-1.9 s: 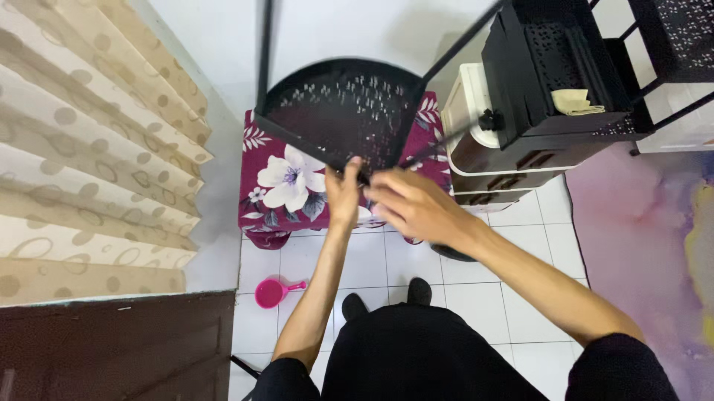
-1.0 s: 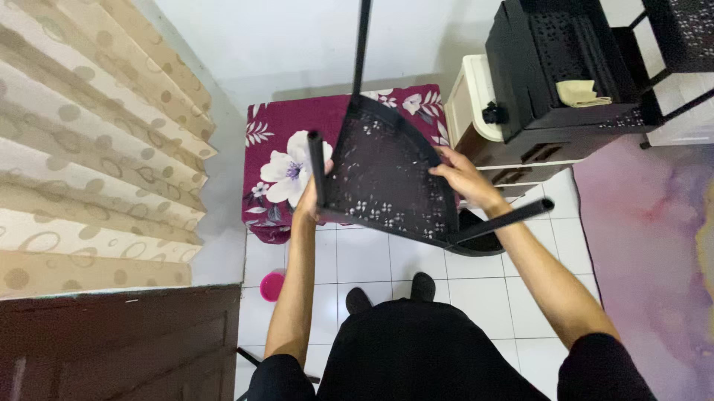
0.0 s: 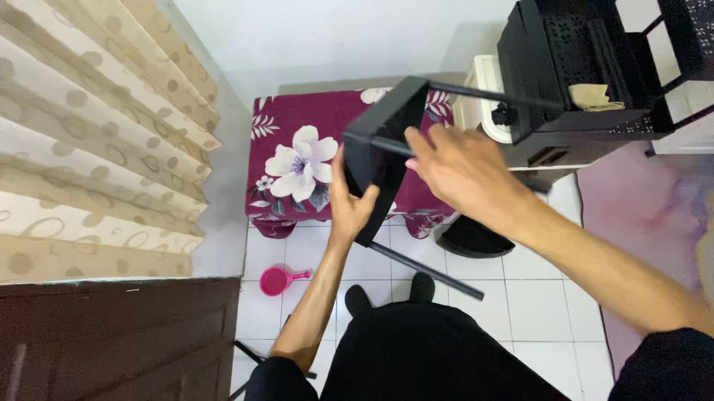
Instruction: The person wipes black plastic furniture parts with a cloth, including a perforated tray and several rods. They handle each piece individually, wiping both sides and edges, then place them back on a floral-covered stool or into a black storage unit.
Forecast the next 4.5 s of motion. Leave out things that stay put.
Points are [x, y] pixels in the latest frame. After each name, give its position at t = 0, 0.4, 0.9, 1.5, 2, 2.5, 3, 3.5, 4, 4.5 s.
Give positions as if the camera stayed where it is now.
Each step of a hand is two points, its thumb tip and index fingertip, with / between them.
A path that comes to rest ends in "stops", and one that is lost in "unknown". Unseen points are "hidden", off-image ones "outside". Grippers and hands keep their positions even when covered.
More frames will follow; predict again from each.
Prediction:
black corner tray with three rods: [387, 154] [380, 149] [382, 158] [393, 157] [392, 152] [363, 148] [388, 181] [390, 161] [379, 157] [380, 160]
left hand: [373, 185]/[345, 142] [375, 201]/[355, 151] [377, 192]/[359, 145] [367, 193]/[363, 153] [370, 184]/[367, 147] [328, 170]/[322, 157] [345, 172]/[344, 167] [331, 192]/[322, 179] [333, 167]/[329, 160] [336, 171]/[332, 168]
right hand: [413, 170]/[418, 136] [393, 171]/[401, 177] [418, 163]/[423, 169] [438, 162]/[425, 173] [423, 168]/[409, 182] [452, 180]/[443, 181] [440, 170]/[455, 147] [427, 192]/[464, 169] [420, 178]/[435, 167] [415, 175]/[428, 163]

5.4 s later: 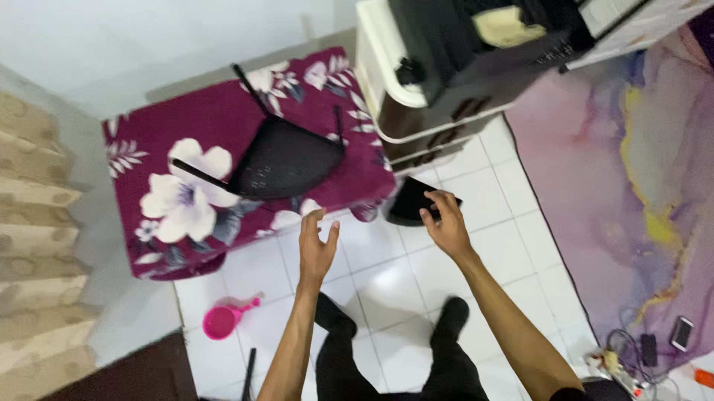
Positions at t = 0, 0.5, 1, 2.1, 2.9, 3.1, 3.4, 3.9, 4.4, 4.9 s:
black perforated corner tray: [413, 203] [413, 203] [428, 204] [444, 197] [544, 214] [513, 228] [464, 213] [400, 143] [389, 136] [428, 139]
left hand: [337, 223]/[326, 209] [421, 255]/[412, 248] [397, 223]/[389, 219] [401, 208]/[398, 201] [472, 247]/[464, 222] [448, 268]/[428, 235] [402, 229]/[379, 192] [305, 147]/[262, 119] [333, 122]/[316, 84] [368, 135]/[348, 103]
right hand: [421, 211]/[426, 193] [513, 237]/[511, 226] [465, 212]/[466, 204] [466, 227]/[459, 227] [632, 191]/[616, 178] [604, 189]/[587, 177] [548, 148]/[559, 118] [464, 108]/[463, 77] [512, 43]/[525, 2] [522, 16]/[516, 17]

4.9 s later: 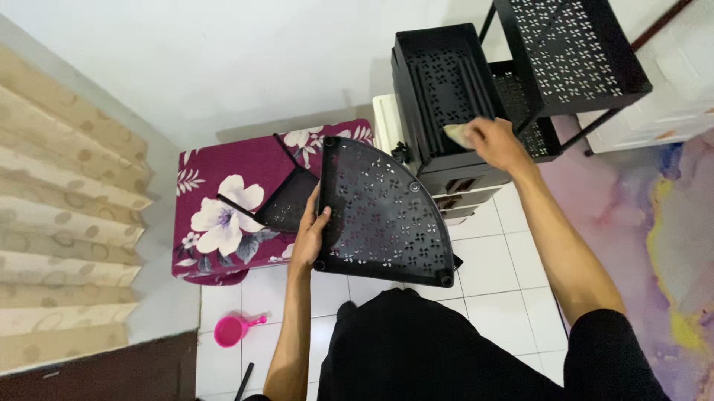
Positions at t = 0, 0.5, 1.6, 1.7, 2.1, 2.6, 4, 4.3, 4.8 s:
black perforated corner tray: [379, 214] [400, 213] [362, 215] [365, 212] [366, 213] [374, 213] [340, 193] [316, 192] [347, 199]
pale yellow cloth: [459, 135] [451, 118] [367, 171] [347, 162] [347, 162] [356, 164] [366, 165] [385, 180] [416, 157]
left hand: [329, 207]/[322, 182] [351, 216]/[333, 185] [320, 225]/[302, 188] [323, 226]/[305, 188] [325, 228]/[310, 192] [334, 231]/[325, 194] [313, 223]/[283, 193] [296, 226]/[261, 203] [297, 233]/[269, 227]
right hand: [470, 131]/[468, 130] [455, 115]/[474, 99] [377, 187]/[368, 154] [363, 188]/[347, 156] [354, 185]/[339, 154] [361, 179]/[354, 149] [375, 190]/[358, 164] [398, 206]/[383, 180] [416, 179]/[406, 157]

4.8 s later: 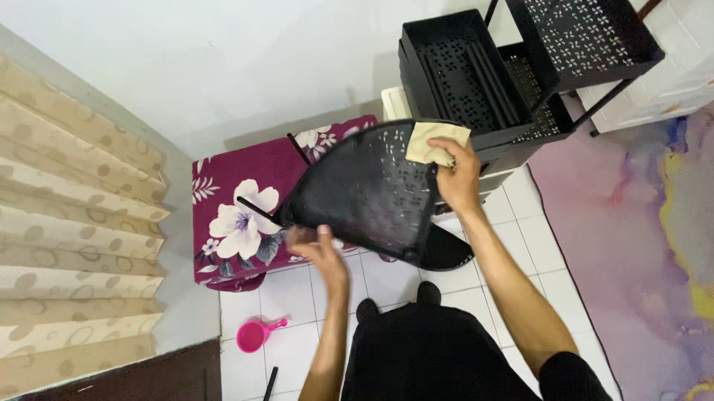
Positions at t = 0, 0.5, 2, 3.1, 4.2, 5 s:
black perforated corner tray: [370, 189] [396, 213] [443, 204] [417, 192] [383, 157] [369, 152]
pale yellow cloth: [436, 143] [419, 142] [457, 124] [383, 186] [414, 208] [387, 203]
left hand: [325, 226]/[295, 223] [348, 203]/[342, 175] [392, 208]/[386, 169] [364, 195]/[357, 166] [338, 188]/[326, 165] [329, 176]/[314, 154]
right hand: [438, 164]/[427, 143] [433, 146]/[420, 135] [454, 145]/[460, 111] [390, 201]/[374, 177] [411, 229]/[404, 216] [393, 214]/[377, 186]

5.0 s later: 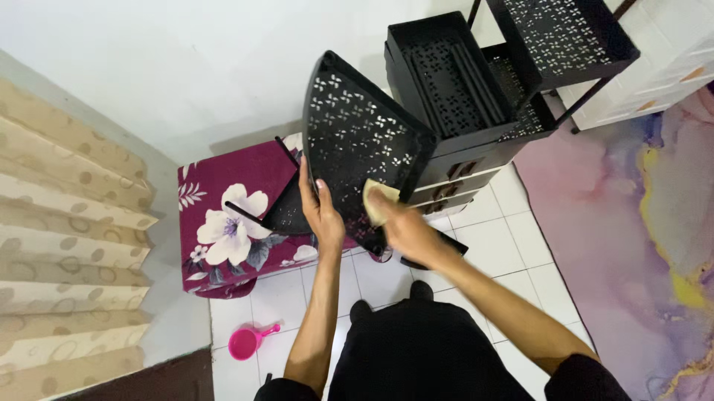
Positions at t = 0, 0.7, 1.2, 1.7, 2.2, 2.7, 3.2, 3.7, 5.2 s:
black perforated corner tray: [359, 150] [373, 178] [372, 188] [353, 192] [344, 159] [364, 167] [375, 173] [375, 169] [354, 177]
pale yellow cloth: [379, 200] [394, 230] [399, 124] [399, 163] [383, 201] [435, 136] [436, 137] [368, 222] [434, 175]
left hand: [320, 177]/[303, 154] [316, 182]/[306, 162] [346, 204]/[329, 179] [307, 186]/[300, 173] [290, 172]/[298, 160] [309, 170]/[306, 157] [321, 170]/[335, 166] [316, 177]/[332, 180] [305, 185]/[302, 179]
right hand: [386, 212]/[368, 184] [402, 225]/[393, 218] [407, 120]/[396, 121] [407, 187]/[387, 160] [415, 205]/[388, 196] [435, 169]/[425, 139] [447, 156]/[446, 133] [384, 247]/[363, 234] [443, 191]/[432, 171]

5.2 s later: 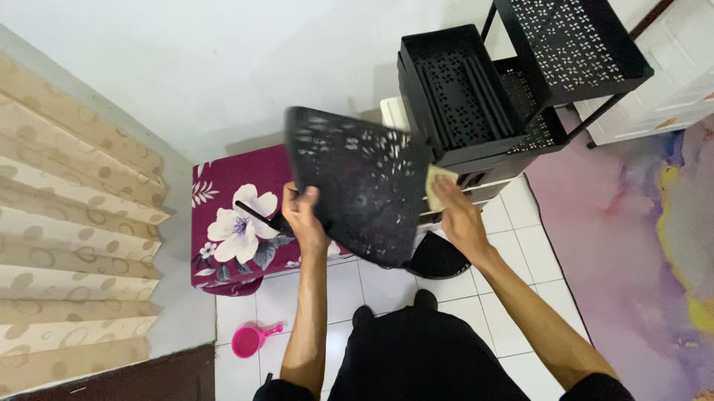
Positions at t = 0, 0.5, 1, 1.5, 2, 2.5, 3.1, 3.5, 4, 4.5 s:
black perforated corner tray: [359, 184] [361, 173] [364, 214] [409, 195] [372, 188] [352, 138] [369, 130] [365, 143] [329, 161] [268, 148]
pale yellow cloth: [440, 186] [442, 166] [412, 186] [367, 168] [440, 125] [402, 231] [462, 112] [460, 120] stops
left hand: [311, 189]/[309, 183] [314, 201]/[313, 188] [343, 219]/[320, 181] [369, 217]/[344, 187] [331, 198]/[323, 187] [312, 163]/[310, 161] [376, 186]/[362, 172] [382, 196]/[382, 187] [333, 214]/[304, 188] [232, 228]/[205, 218]
right hand: [448, 202]/[438, 182] [421, 177]/[426, 155] [405, 210]/[401, 173] [369, 200]/[356, 179] [443, 153]/[435, 126] [418, 244]/[403, 222] [474, 119]/[462, 105] [440, 138]/[443, 111] [375, 214]/[373, 193] [304, 199]/[304, 186]

